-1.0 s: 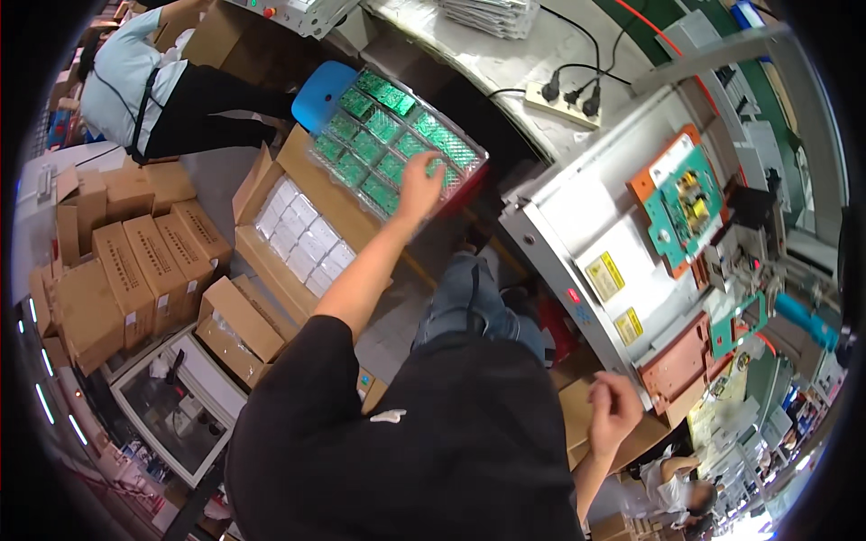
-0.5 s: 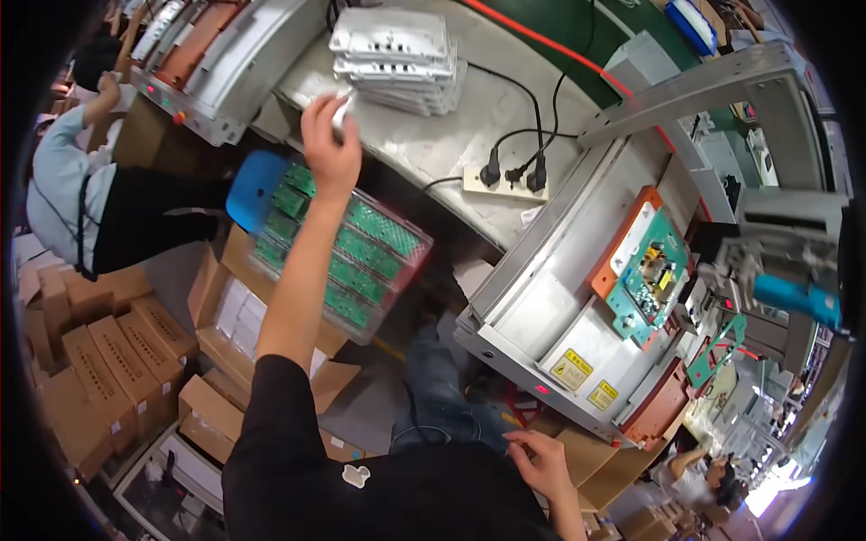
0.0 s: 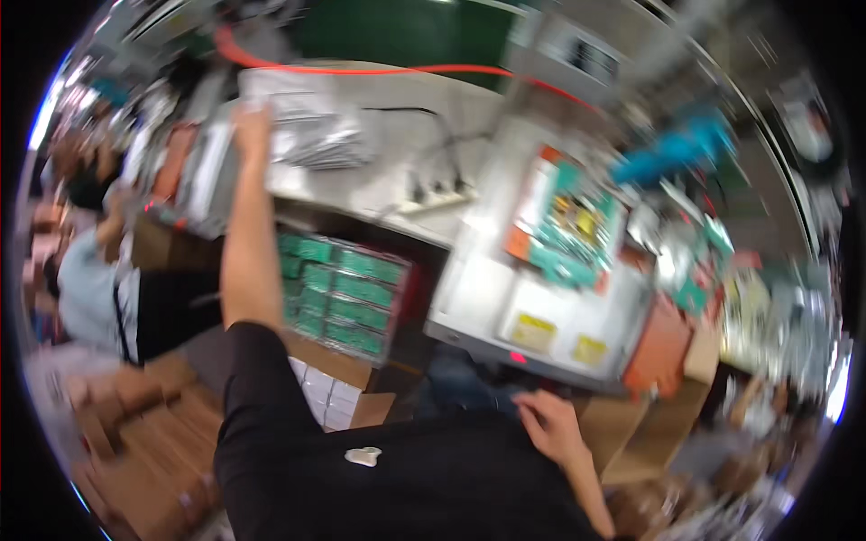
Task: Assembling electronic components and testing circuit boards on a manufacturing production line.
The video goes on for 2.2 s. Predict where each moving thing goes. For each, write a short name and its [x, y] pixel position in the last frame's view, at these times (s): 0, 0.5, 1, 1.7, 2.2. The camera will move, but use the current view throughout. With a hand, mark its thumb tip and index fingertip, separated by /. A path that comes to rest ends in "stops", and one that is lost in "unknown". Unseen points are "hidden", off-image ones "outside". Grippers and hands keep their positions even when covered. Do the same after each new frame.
white plastic housing panel: [287, 92] [325, 118] [618, 383] [592, 314] [538, 304]
left hand: [282, 111]/[268, 107] [287, 158]/[291, 152] [574, 383]/[562, 344] [550, 333]/[571, 303] [508, 350]/[523, 330]
right hand: [525, 408]/[520, 400] [580, 418]/[576, 412] [626, 398]/[643, 371] [603, 323]/[621, 303] [617, 405]/[616, 403]

